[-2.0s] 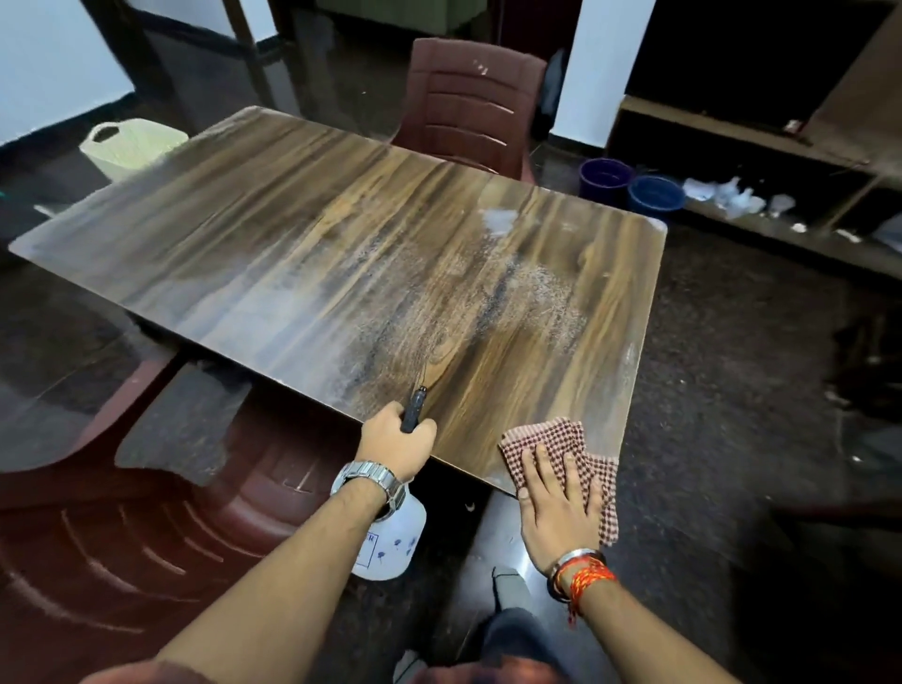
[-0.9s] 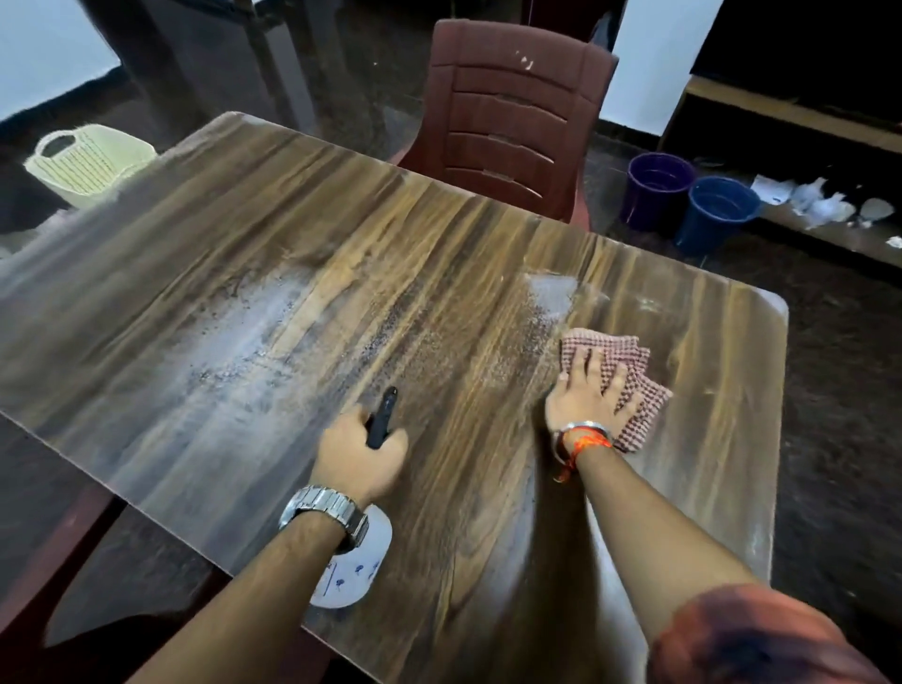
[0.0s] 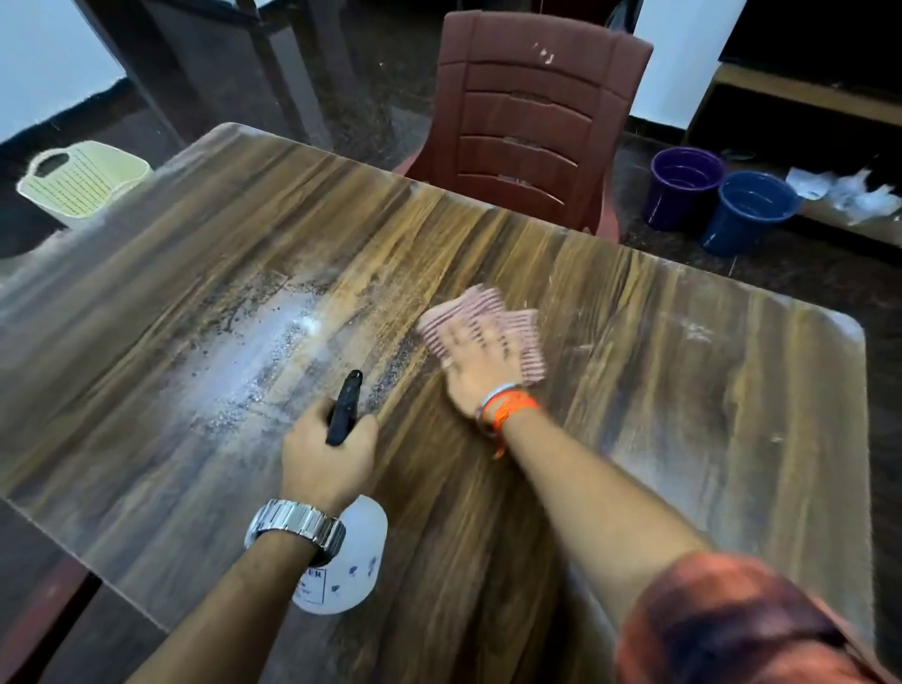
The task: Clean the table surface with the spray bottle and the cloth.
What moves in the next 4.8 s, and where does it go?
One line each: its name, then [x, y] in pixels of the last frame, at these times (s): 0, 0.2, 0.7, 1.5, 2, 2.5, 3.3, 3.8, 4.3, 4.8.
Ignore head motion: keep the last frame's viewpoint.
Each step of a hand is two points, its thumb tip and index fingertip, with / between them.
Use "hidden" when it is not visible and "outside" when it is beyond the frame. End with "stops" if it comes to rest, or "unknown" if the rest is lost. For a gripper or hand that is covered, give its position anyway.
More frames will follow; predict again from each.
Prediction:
white spray bottle with black nozzle: [344, 539] [345, 544] outside outside outside outside outside outside [6, 340] [51, 298]
red checkered cloth: [482, 333] [453, 389] [381, 509] outside outside [205, 629] [127, 488] [98, 481] [336, 523] [261, 382]
left hand: [367, 421]/[356, 426] [361, 424]/[349, 434] [256, 564]/[234, 587] outside outside outside outside outside [92, 298]/[93, 301] [133, 263]/[124, 260]
right hand: [452, 360]/[449, 327] [431, 427]/[414, 395] [344, 566]/[334, 512] outside outside/[362, 641] [159, 622]/[201, 570] [102, 506]/[125, 456] [70, 487]/[97, 443] [317, 484]/[364, 494] [239, 386]/[270, 359]

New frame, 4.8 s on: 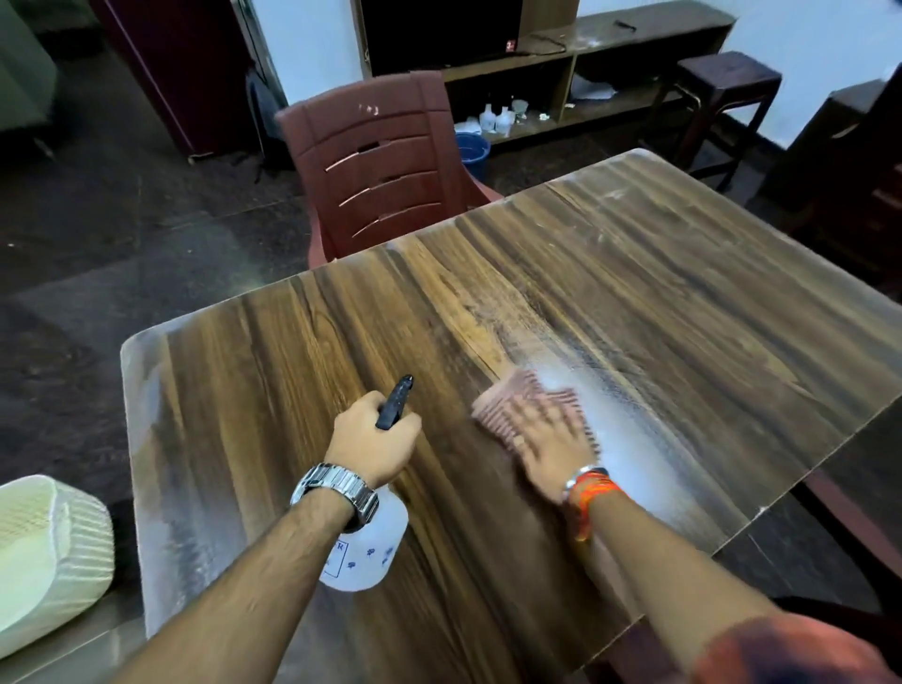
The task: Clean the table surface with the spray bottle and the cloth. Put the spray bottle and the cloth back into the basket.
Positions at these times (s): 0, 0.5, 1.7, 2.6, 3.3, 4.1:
white spray bottle with black nozzle: [371, 529] [248, 616] outside outside outside outside
red checkered cloth: [533, 413] [382, 509] [195, 538] [175, 396] [268, 309] [2, 549]
left hand: [410, 416]/[393, 427] [271, 481]/[253, 493] outside outside outside outside
right hand: [520, 436]/[510, 402] [350, 572]/[340, 525] [134, 587]/[140, 533] [127, 421]/[133, 384] [230, 336]/[249, 301] outside

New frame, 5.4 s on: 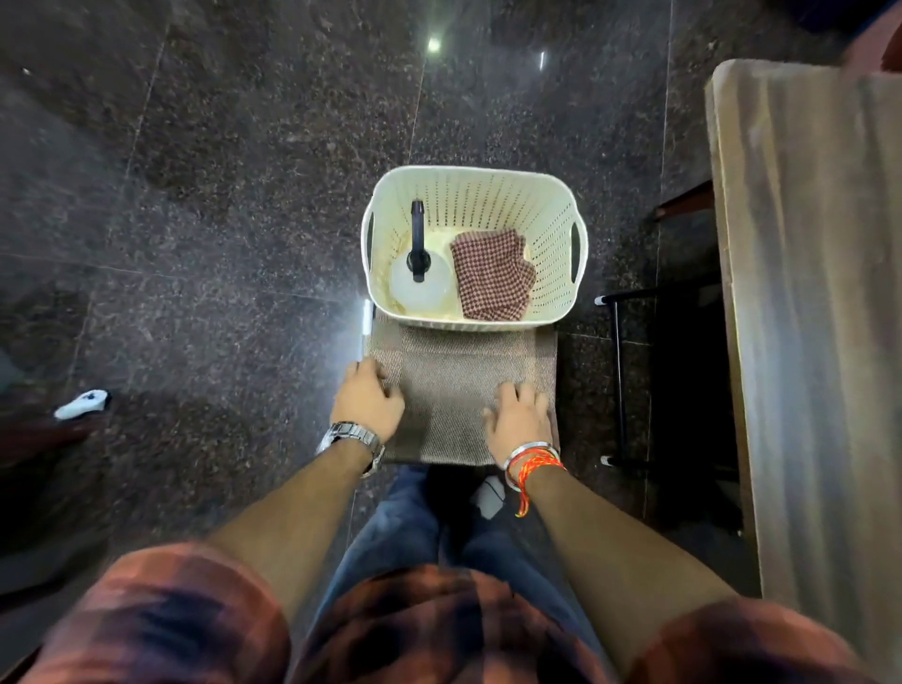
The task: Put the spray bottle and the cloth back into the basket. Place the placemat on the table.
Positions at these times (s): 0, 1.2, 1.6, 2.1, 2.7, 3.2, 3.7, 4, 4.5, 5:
grey-brown woven placemat: [458, 395] outside outside outside outside outside outside outside outside outside
left hand: [390, 391]/[382, 377] outside outside outside outside outside outside outside outside outside
right hand: [489, 411]/[500, 396] outside outside outside outside outside outside outside outside outside

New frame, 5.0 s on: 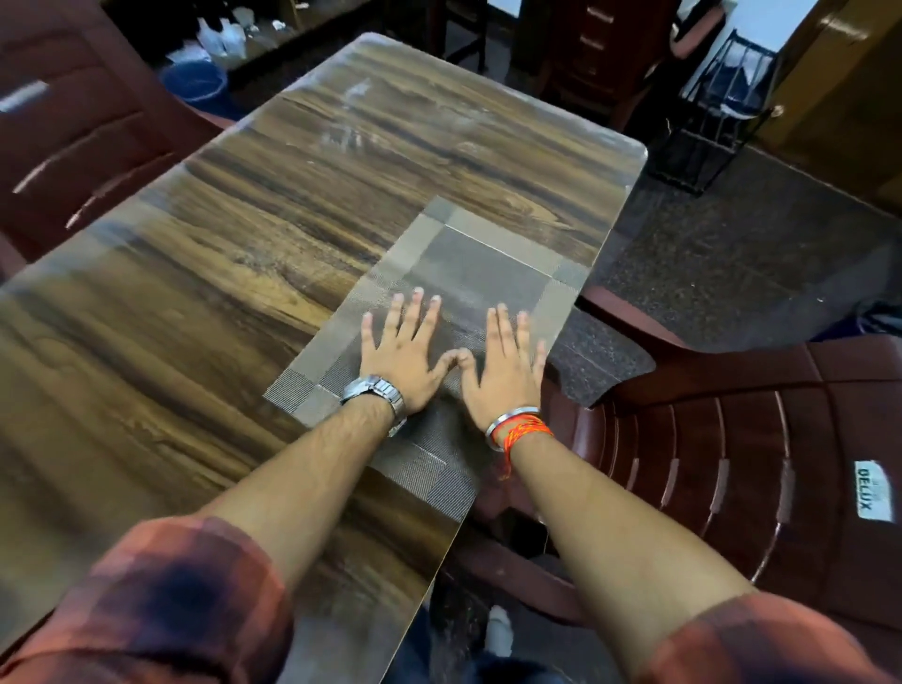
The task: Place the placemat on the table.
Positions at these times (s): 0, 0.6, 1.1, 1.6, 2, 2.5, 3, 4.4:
left hand: [453, 347]/[432, 294] outside/[106, 683] outside outside outside outside unknown
right hand: [464, 350]/[492, 312] outside/[218, 604] outside outside outside outside unknown

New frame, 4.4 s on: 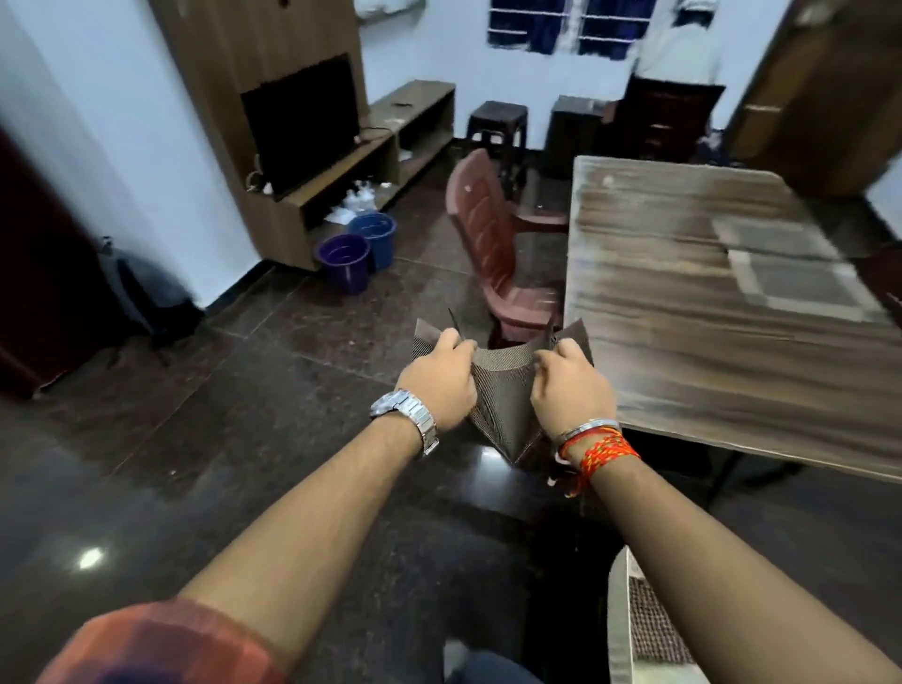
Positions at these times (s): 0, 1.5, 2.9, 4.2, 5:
grey-brown woven placemat: [503, 388] [599, 226] [623, 238] [624, 232] [621, 230]
left hand: [465, 366]/[471, 349] [589, 209]/[571, 195] [609, 263]/[609, 243] [609, 241]/[598, 234] [583, 263]/[587, 244]
right hand: [540, 368]/[538, 364] [647, 227]/[678, 212] [613, 237]/[643, 236] [620, 237]/[656, 238] [598, 257]/[631, 260]

